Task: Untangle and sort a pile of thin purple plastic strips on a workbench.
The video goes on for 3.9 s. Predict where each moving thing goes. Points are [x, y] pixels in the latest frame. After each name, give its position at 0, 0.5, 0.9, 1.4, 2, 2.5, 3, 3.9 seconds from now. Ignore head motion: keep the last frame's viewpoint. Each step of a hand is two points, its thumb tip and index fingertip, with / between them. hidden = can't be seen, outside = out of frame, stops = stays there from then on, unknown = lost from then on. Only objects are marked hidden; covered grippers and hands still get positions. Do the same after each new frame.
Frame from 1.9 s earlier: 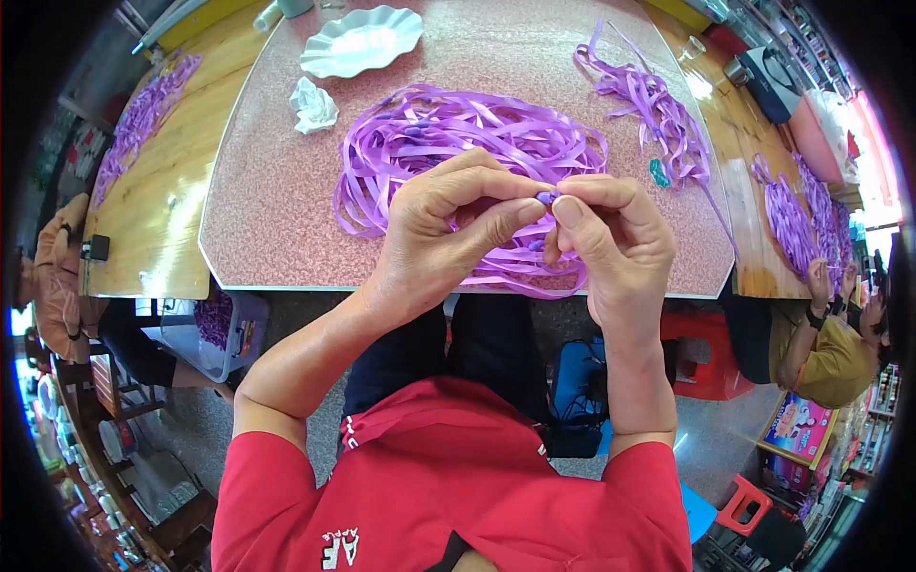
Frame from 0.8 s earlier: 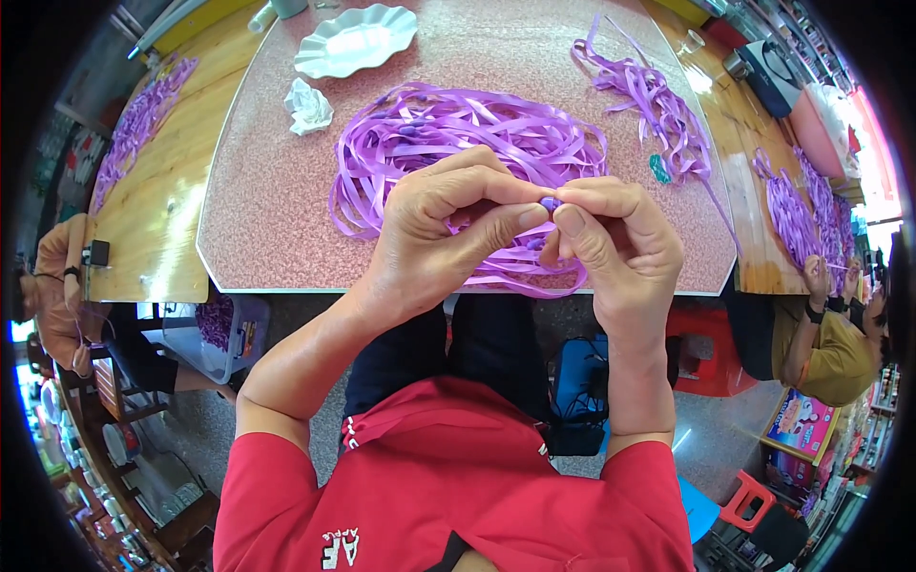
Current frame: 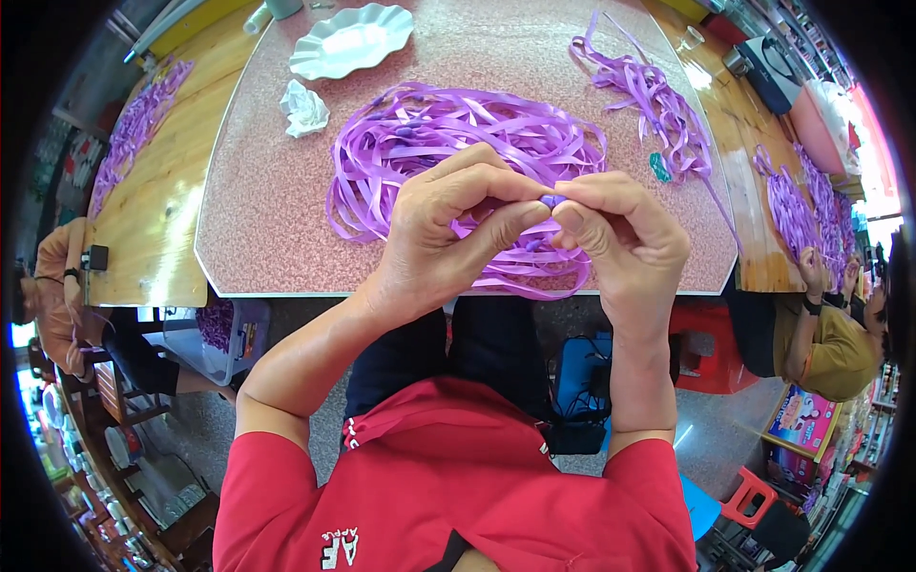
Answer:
purple ribbon loop with clasp: [551, 204] [546, 198] [539, 193] [533, 201] [530, 207] [541, 194] [536, 201] [539, 190]
left hand: [538, 213]/[537, 197] [535, 207]/[532, 197] [527, 200]/[530, 187] [518, 212]/[522, 201] [522, 217]/[515, 216] [531, 193]/[531, 196] [534, 220]/[527, 193] [537, 181]/[538, 208]
right hand: [558, 213]/[562, 191] [546, 215]/[558, 202] [547, 207]/[552, 183] [541, 214]/[546, 193] [537, 215]/[541, 198] [540, 209]/[553, 190] [544, 212]/[549, 196] [535, 208]/[549, 197]

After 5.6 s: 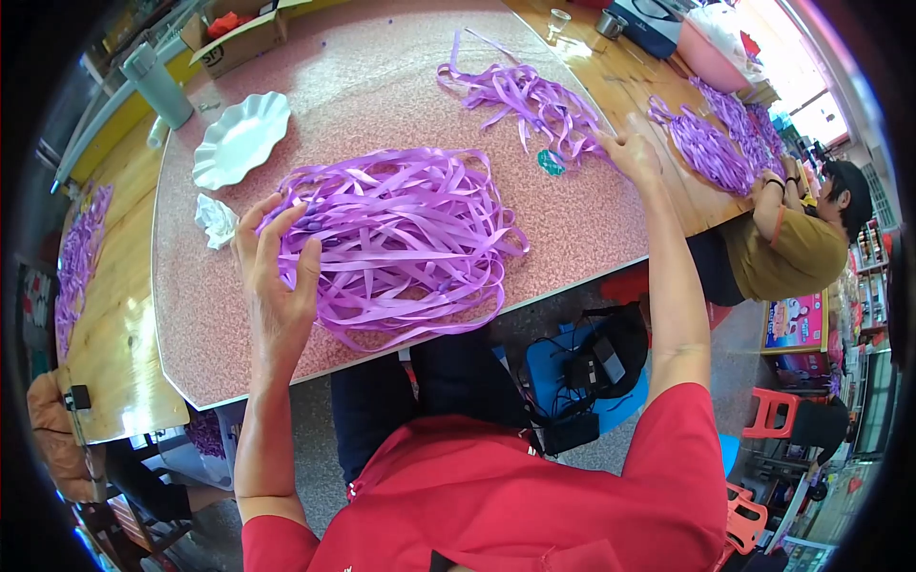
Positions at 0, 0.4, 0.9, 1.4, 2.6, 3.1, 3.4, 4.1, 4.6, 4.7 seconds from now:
thin purple ribbon strip: [598, 143] [609, 164] [625, 13] [502, 243] [478, 128] [437, 196] [412, 274] [439, 295] stops
right hand: [597, 136]/[613, 150] [617, 164]/[619, 167] [689, 19]/[676, 21] [570, 95]/[539, 98] [537, 110]/[537, 101] [487, 176]/[480, 162] [461, 223]/[453, 207] [474, 243]/[465, 230] [473, 240]/[465, 222] [470, 239]/[462, 220]

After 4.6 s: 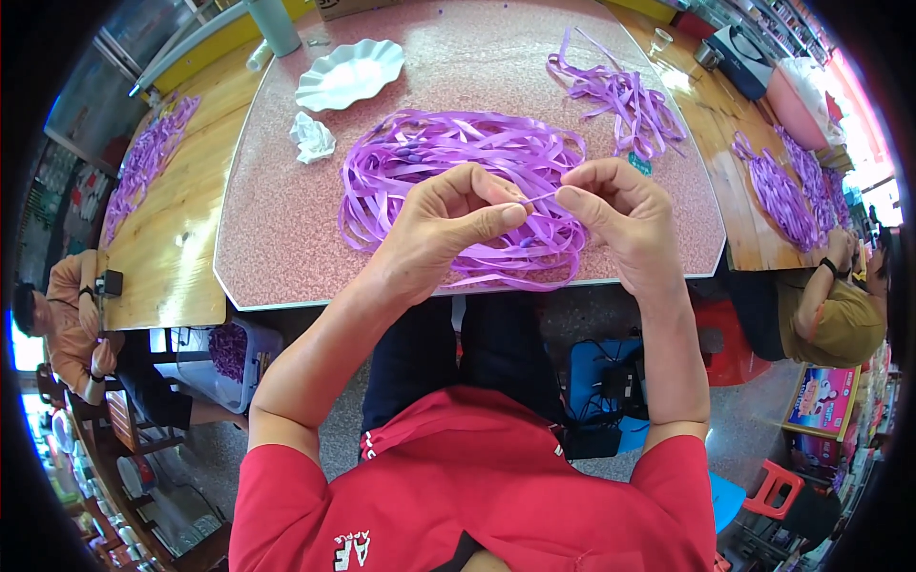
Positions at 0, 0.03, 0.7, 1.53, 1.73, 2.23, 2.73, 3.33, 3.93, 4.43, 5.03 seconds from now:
thin purple ribbon strip: [551, 196] [552, 196] [533, 194] [540, 208] [541, 208] [527, 186] [523, 181] [538, 194] [542, 198] [528, 198] [533, 201]
left hand: [524, 214]/[518, 208] [521, 213]/[514, 208] [512, 219]/[515, 211] [499, 182]/[509, 180] [508, 190]/[509, 179] [513, 189]/[508, 184] [496, 188]/[506, 173] [500, 194]/[496, 179] [509, 205]/[506, 190] stops
right hand: [567, 195]/[562, 178] [565, 194]/[559, 178] [538, 191]/[529, 200] [531, 200]/[534, 186] [527, 199]/[530, 187] [534, 191]/[532, 190] [542, 178]/[524, 178] [530, 198]/[525, 185] [535, 207]/[529, 191] [540, 202]/[531, 201] [544, 206]/[536, 202]

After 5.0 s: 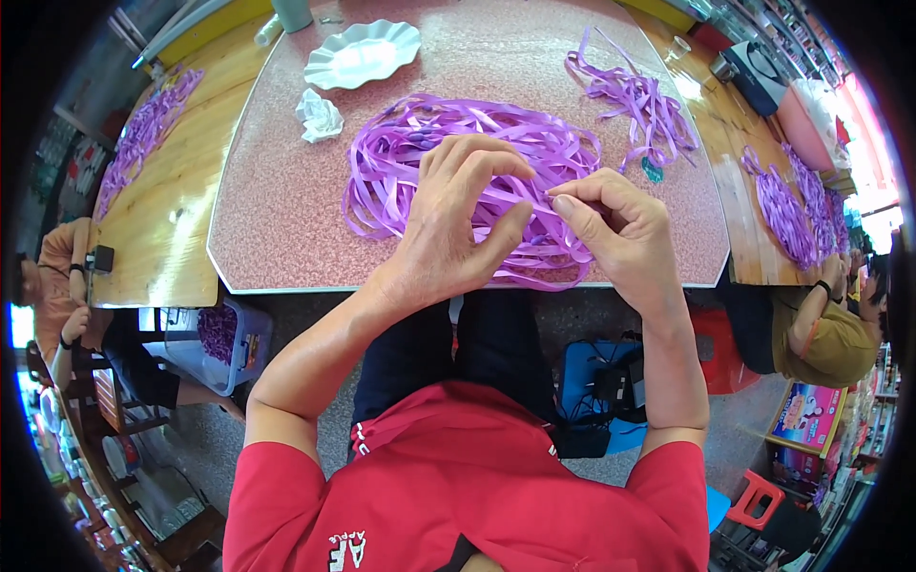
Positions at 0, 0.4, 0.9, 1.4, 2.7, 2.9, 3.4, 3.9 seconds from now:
thin purple ribbon strip: [552, 199] [532, 235] [662, 185] [688, 155] [586, 174] [582, 170] [596, 179] [578, 195]
left hand: [526, 208]/[525, 184] [512, 236]/[504, 225] [616, 218]/[621, 185] [584, 107]/[586, 103] [472, 181]/[472, 190] [413, 106]/[401, 100] [401, 97]/[387, 86] [522, 156]/[515, 191]
right hand: [564, 206]/[555, 200] [553, 229]/[551, 228] [706, 183]/[679, 159] [828, 227]/[820, 214] [505, 190]/[499, 171] [534, 163]/[535, 150] [555, 168]/[556, 157] [537, 190]/[536, 174]

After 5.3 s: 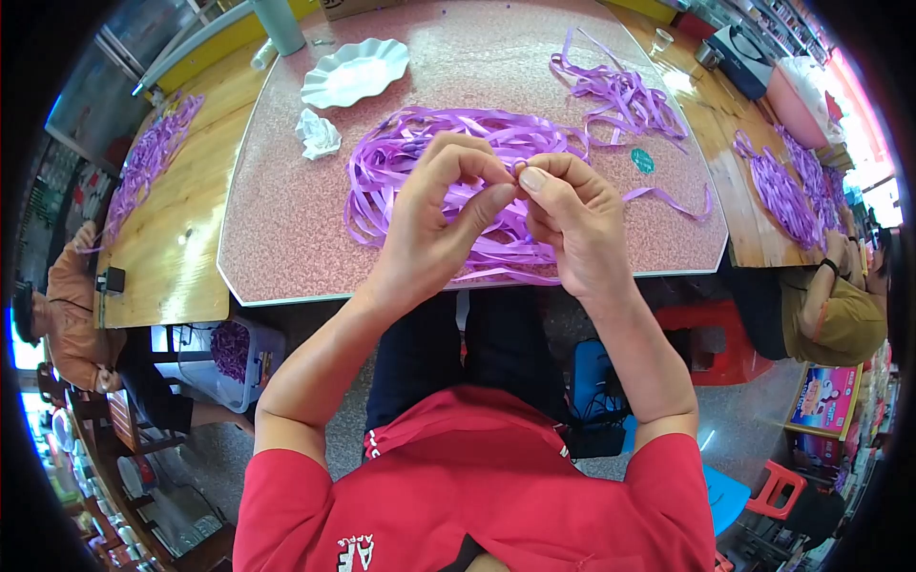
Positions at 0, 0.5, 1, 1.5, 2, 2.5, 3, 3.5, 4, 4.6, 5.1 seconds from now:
thin purple ribbon strip: [572, 186] [566, 207] [567, 194] [559, 188] [536, 189] [545, 186] [547, 185] [547, 182] [547, 182] [545, 186] [548, 190]
left hand: [510, 190]/[500, 180] [486, 169]/[506, 181] [508, 186]/[504, 183] [509, 191]/[503, 176] [505, 183]/[499, 175] [520, 172]/[509, 147] [514, 180]/[513, 165] [505, 175]/[501, 173] [500, 185]/[497, 164] [493, 188]/[489, 180] [490, 192]/[482, 184]
right hand: [534, 172]/[523, 172] [527, 200]/[531, 191] [530, 190]/[532, 180] [531, 188]/[532, 184] [520, 179]/[513, 181] [554, 159]/[544, 173] [546, 166]/[538, 170] [528, 186]/[526, 175] [526, 183]/[525, 176] [521, 188]/[518, 177] [517, 190]/[511, 174]

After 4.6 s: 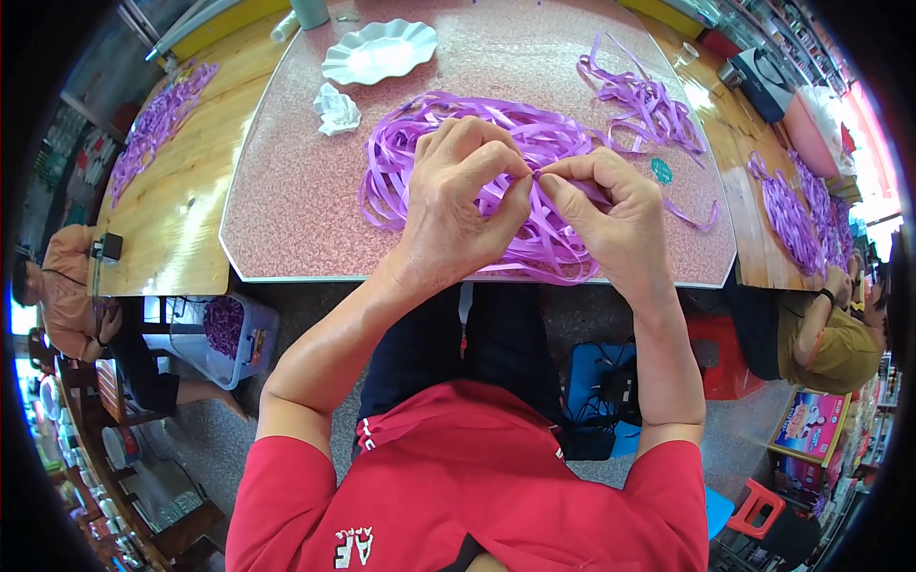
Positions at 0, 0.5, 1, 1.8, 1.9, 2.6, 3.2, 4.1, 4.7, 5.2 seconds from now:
thin purple ribbon strip: [572, 186] [575, 190] [580, 189] [629, 219] [629, 219] [612, 207] [560, 226] [325, 160] [587, 143] [567, 152]
left hand: [519, 182]/[518, 174] [517, 186]/[511, 177] [535, 189]/[529, 161] [450, 211]/[439, 211] [447, 206]/[435, 207] [422, 152]/[399, 147] [517, 223]/[534, 199] [274, 146]/[279, 159] [568, 115]/[563, 94] [511, 127]/[517, 128]
right hand: [549, 186]/[547, 174] [545, 187]/[540, 170] [559, 184]/[554, 172] [581, 214]/[573, 191] [603, 206]/[597, 184] [594, 212]/[591, 194] [584, 232]/[571, 230] [714, 229]/[705, 228] [608, 133]/[595, 63] [589, 159]/[569, 172]

